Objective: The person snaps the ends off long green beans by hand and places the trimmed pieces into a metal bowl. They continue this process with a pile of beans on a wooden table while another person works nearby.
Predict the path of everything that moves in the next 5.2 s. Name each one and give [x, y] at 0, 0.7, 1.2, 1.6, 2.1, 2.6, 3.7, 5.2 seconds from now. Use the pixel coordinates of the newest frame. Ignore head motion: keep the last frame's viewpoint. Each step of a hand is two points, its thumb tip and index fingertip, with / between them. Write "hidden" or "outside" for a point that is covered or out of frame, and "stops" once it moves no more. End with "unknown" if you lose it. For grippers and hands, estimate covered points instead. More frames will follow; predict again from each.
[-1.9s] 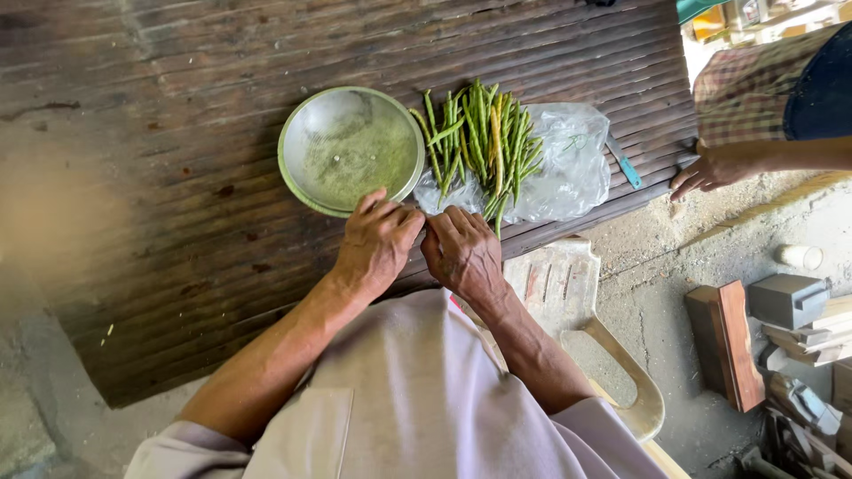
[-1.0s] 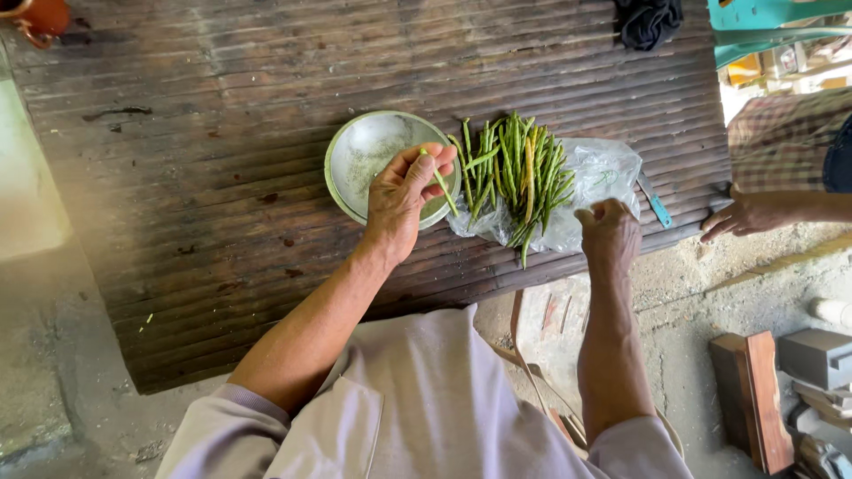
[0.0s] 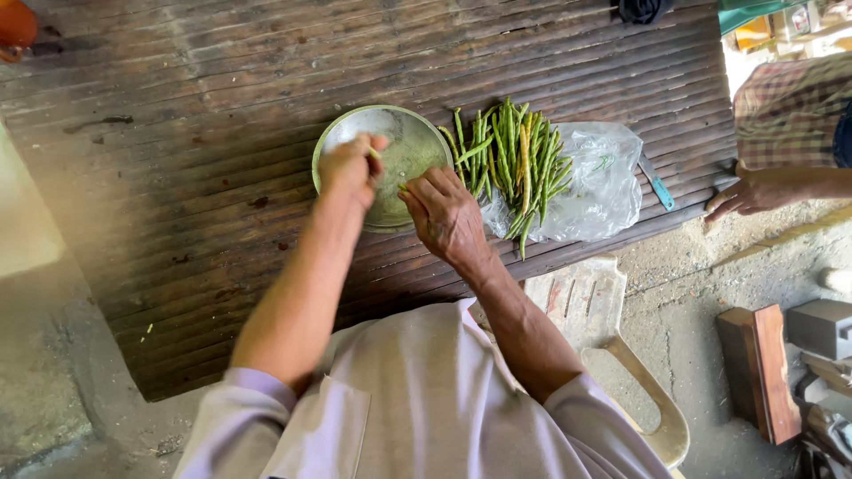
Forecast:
green bean: [386, 170] [391, 138] hidden hidden hidden hidden hidden hidden
green bean: hidden hidden [543, 217] [543, 248] [527, 196] [515, 195] [387, 183] hidden
left hand: [367, 127]/[377, 131] [420, 158]/[418, 142] [530, 220]/[534, 214] [544, 243]/[542, 235] [512, 172]/[510, 160] [509, 179]/[511, 171] [349, 158]/[358, 156] [379, 1]/[379, 0]
right hand: [406, 191]/[410, 188] [479, 145]/[480, 142] [549, 225]/[548, 225] [550, 246]/[545, 249] [572, 218]/[563, 212] [553, 218]/[540, 218] [456, 231]/[457, 227] [536, 182]/[538, 181]

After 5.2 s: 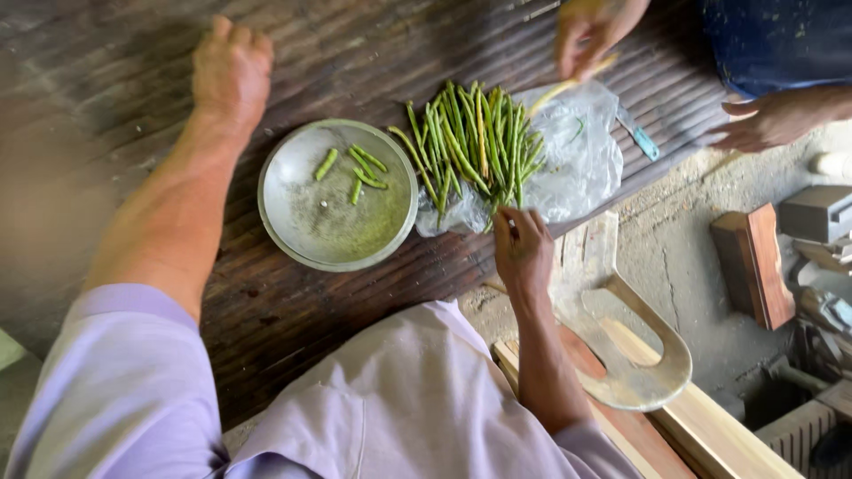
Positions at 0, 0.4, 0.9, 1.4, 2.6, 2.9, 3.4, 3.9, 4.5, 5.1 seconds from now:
yellow bean pod: [481, 133] [495, 140] [398, 182] [399, 198] [347, 205] [365, 212] [374, 201] [376, 209] [384, 217] [378, 212]
left hand: [265, 44]/[265, 43] [358, 167]/[362, 193] [388, 297]/[384, 275] [381, 319]/[380, 308] [316, 262]/[315, 255] [362, 264]/[357, 259] [365, 259]/[355, 260] [371, 257]/[370, 240] [367, 264]/[371, 247] [359, 271]/[366, 268]
right hand: [498, 215]/[500, 210] [507, 193]/[507, 198] [406, 292]/[402, 285] [391, 302]/[394, 301] [378, 253]/[384, 246] [372, 272]/[371, 261] [363, 247]/[357, 236] [366, 253]/[365, 249] [383, 247]/[381, 249] [374, 237]/[359, 232]

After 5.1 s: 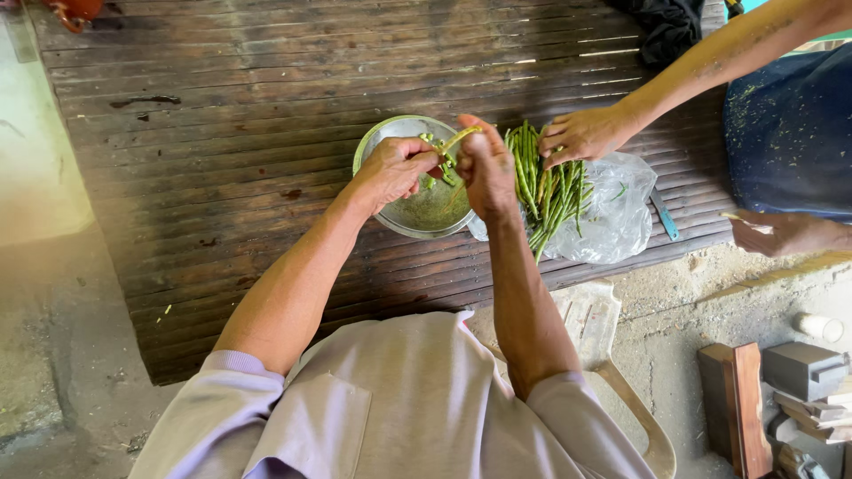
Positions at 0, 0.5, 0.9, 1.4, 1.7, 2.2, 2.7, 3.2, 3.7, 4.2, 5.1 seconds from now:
metal bowl: [418, 177] [418, 177] [428, 174] [408, 136] [416, 119] [434, 89] [425, 85] stops
yellow bean pod: [455, 138] [502, 169] [505, 94] [505, 94] [507, 53] stops
green bean: hidden hidden hidden hidden hidden hidden [557, 198] [560, 257] [517, 237] [472, 209] [472, 122]
left hand: [443, 156]/[444, 162] [474, 167]/[472, 172] [401, 158]/[381, 132] [404, 88]/[403, 65] [431, 48]/[428, 28] [490, 26]/outside [536, 228]/[550, 214] [551, 257]/[558, 252] [508, 234]/[510, 232] [467, 208]/[469, 202] [467, 116]/[475, 112]
right hand: [475, 116]/[459, 115] [556, 116]/[531, 131] [625, 113]/[616, 112] [520, 124]/[526, 125] [517, 35]/[524, 48] [556, 157]/[565, 157] [574, 214]/[570, 213] [558, 266]/[563, 260] [519, 241]/[521, 235] [479, 214]/[470, 216] [486, 153]/[483, 157]

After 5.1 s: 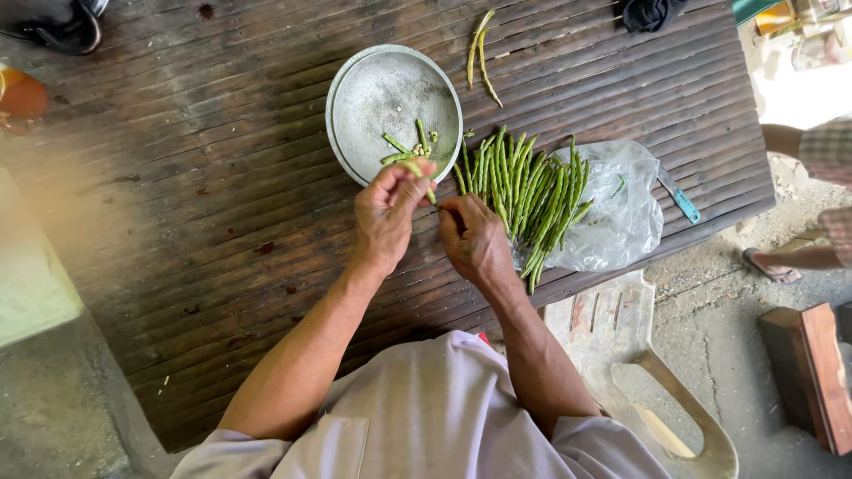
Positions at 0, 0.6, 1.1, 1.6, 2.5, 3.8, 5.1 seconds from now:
green bean: [421, 180] [386, 118] [377, 121] [439, 135] hidden hidden hidden
left hand: [414, 175]/[424, 167] [392, 110]/[392, 103] [395, 136]/[394, 145] [433, 163]/[422, 149] [424, 249]/[406, 246] [444, 234]/[440, 222] [417, 235]/[420, 222]
right hand: [448, 207]/[447, 210] [460, 123]/[473, 100] [433, 159]/[430, 170] [457, 126]/[448, 123] [460, 135]/[468, 144] [459, 220]/[458, 232] [437, 239]/[438, 232]

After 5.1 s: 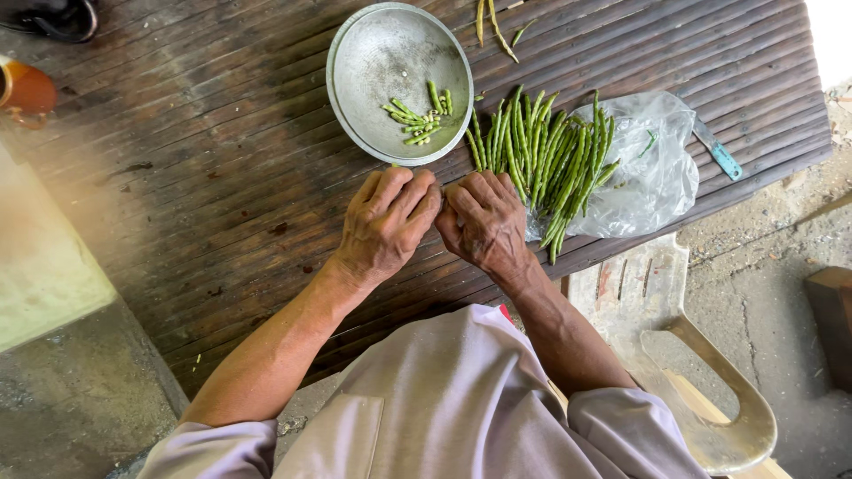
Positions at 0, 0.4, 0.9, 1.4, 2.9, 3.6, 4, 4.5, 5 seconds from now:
green bean: hidden [444, 174] [398, 109] [402, 51] stops
long green bean: hidden hidden hidden hidden [520, 243] [545, 244] [486, 199] [509, 195] [467, 130]
left hand: [427, 201]/[429, 186] [439, 175]/[441, 161] [387, 100]/[386, 92] [432, 199]/[427, 191] [499, 176]/[508, 136] [560, 226]/[539, 201] [542, 249]/[545, 238] [495, 170]/[503, 158] [421, 103]/[429, 93]
right hand: [450, 205]/[450, 197] [473, 178]/[459, 173] [502, 77]/[497, 104] [480, 176]/[492, 187] [511, 279]/[509, 257] [572, 286]/[561, 284] [556, 258]/[554, 251] [579, 159]/[563, 163] [527, 172]/[515, 157]

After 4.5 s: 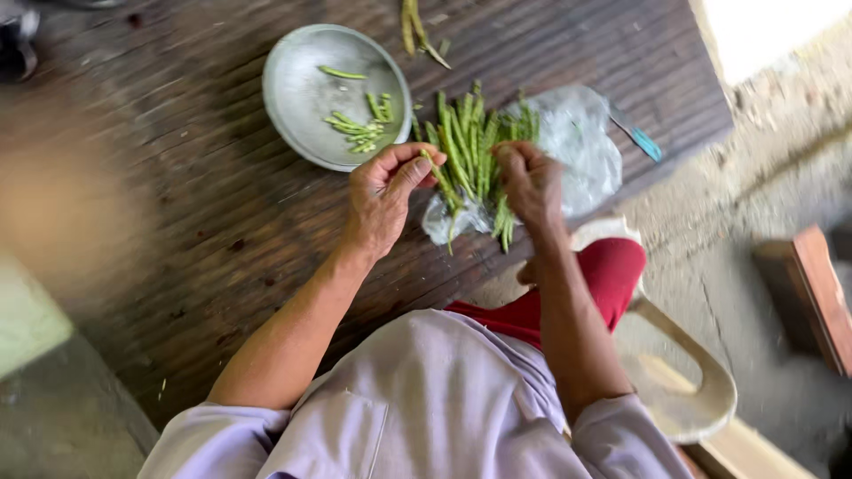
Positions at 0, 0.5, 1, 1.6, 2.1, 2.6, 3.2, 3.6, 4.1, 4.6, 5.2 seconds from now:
long green bean: [441, 180] [401, 129] [382, 130] [329, 67] [340, 77] [335, 80] [338, 79] hidden hidden hidden hidden
green bean: hidden hidden hidden hidden hidden hidden hidden hidden [436, 178] [455, 192] [437, 179]
left hand: [424, 158]/[431, 148] [355, 109]/[362, 100] [328, 108]/[328, 108] [276, 32]/[283, 37] [311, 45]/[316, 53] [317, 48]/[319, 52] [345, 76]/[328, 64] [401, 158]/[393, 151] [421, 201]/[415, 192] [446, 197]/[447, 187] [430, 195]/[429, 189]
right hand: [505, 149]/[494, 154] [459, 162]/[448, 151] [446, 151]/[436, 158] [453, 97]/[454, 105] [368, 99]/[373, 114] [356, 86]/[352, 94] [360, 94]/[358, 77] [416, 114]/[438, 111] [461, 157]/[444, 140] [456, 198]/[461, 191] [443, 181]/[445, 183]

